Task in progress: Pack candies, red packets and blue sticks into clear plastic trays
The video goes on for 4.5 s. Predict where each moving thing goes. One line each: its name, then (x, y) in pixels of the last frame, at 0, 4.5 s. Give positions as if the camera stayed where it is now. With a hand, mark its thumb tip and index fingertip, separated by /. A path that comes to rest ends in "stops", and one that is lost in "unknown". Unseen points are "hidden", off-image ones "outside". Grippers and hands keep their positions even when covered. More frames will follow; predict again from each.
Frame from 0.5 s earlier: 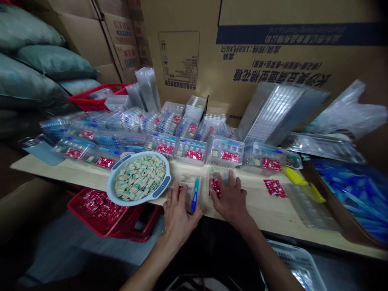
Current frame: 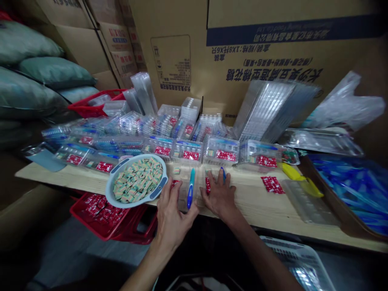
left hand: (192, 201)/(182, 181) (104, 150)/(96, 146)

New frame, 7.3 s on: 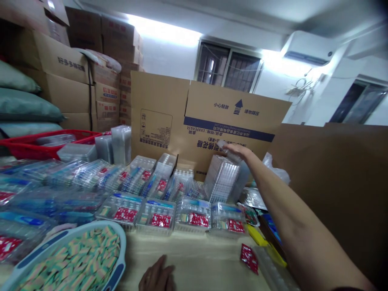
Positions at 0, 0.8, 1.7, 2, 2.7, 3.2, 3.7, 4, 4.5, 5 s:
small stack of clear trays: (228, 170) (212, 271) (217, 280) (216, 278) (263, 271) (220, 278) (229, 268) (238, 265) (251, 262) (221, 277)
clear plastic tray: hidden hidden hidden hidden (226, 290) (233, 288) (241, 286) (247, 285) stops
clear plastic tray: hidden hidden hidden hidden hidden hidden (201, 286) (178, 281) (209, 277) (212, 278)

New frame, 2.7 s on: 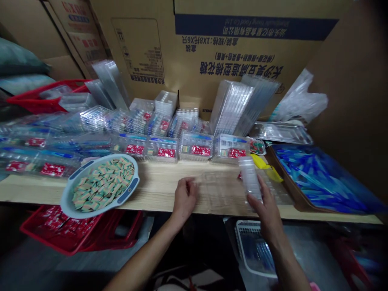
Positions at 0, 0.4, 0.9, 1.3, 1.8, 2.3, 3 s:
small stack of clear trays: (250, 181) (207, 184) (219, 179) (228, 178) (241, 176) (208, 184) (270, 130)
clear plastic tray: (213, 191) (217, 190) (222, 188) (227, 187) stops
clear plastic tray: hidden hidden (193, 189) (181, 188) (205, 185) (203, 186) (199, 186)
left hand: (202, 182)/(198, 183) (200, 184)/(200, 186) (180, 178)/(179, 188) (171, 187)/(167, 178) (216, 201)/(210, 184) (202, 184)/(201, 185) (155, 179)/(152, 185)
right hand: (244, 195)/(254, 175) (208, 204)/(213, 177) (219, 191)/(221, 173) unknown

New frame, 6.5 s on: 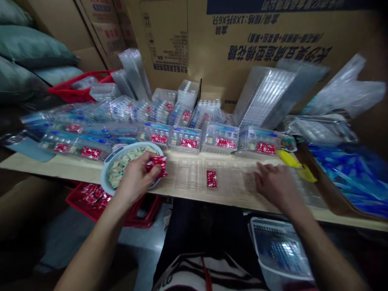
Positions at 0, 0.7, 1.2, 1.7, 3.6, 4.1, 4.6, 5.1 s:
red packet: hidden (269, 164) (239, 179) stops
red packet: (158, 166) (181, 176) stops
blue stick: hidden hidden hidden hidden hidden (207, 162) (199, 168) (194, 174)
left hand: (159, 165)/(159, 163) (175, 171)/(177, 165) unknown
right hand: (255, 175)/(254, 167) (275, 166)/(275, 168) (242, 190)/(239, 184) (189, 198)/(179, 183) (325, 169)/(323, 174) unknown

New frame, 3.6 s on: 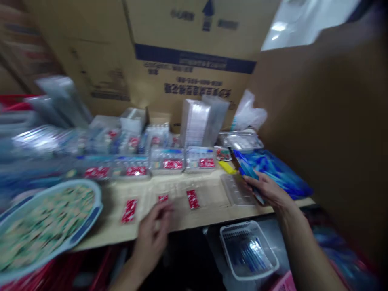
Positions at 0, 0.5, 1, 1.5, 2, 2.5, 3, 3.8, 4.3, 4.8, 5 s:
blue stick: hidden (157, 189) (151, 198) (147, 205) stops
blue stick: hidden hidden (167, 194) (173, 198) (177, 188) (176, 189) (169, 202) stops
blue stick: hidden hidden hidden (203, 190) (211, 186) (217, 182) hidden hidden hidden hidden hidden
left hand: (167, 215)/(170, 206) (155, 187)/(154, 185) (162, 192)/(160, 193) (171, 191)/(170, 184) (188, 204)/(184, 193) (189, 221)/(184, 199) (177, 221)/(174, 203) (69, 218)/(76, 213) (52, 214)/(49, 206) (54, 211)/(64, 201) (49, 211)/(60, 201)

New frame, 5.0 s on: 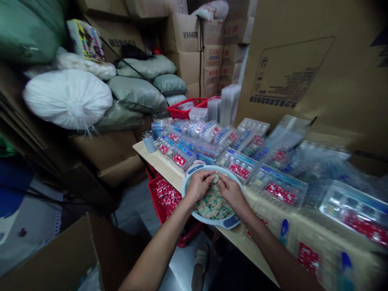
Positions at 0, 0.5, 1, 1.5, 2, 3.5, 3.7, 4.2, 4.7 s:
handful of wrapped candies: (214, 179) (216, 176) (213, 173) (214, 175) (260, 190) hidden hidden hidden hidden
left hand: (214, 177)/(219, 173) (215, 175)/(216, 169) (212, 172)/(214, 167) (214, 175)/(215, 166) (258, 192)/(262, 189) (262, 209)/(265, 212) (263, 213)/(267, 216) (219, 193)/(222, 191) (222, 181)/(220, 180)
right hand: (220, 181)/(213, 175) (220, 181)/(212, 177) (222, 183)/(213, 167) (221, 184)/(213, 167) (284, 268)/(262, 241) (279, 283)/(261, 248) (279, 283)/(261, 248) (280, 264)/(259, 238) (223, 185)/(220, 179)

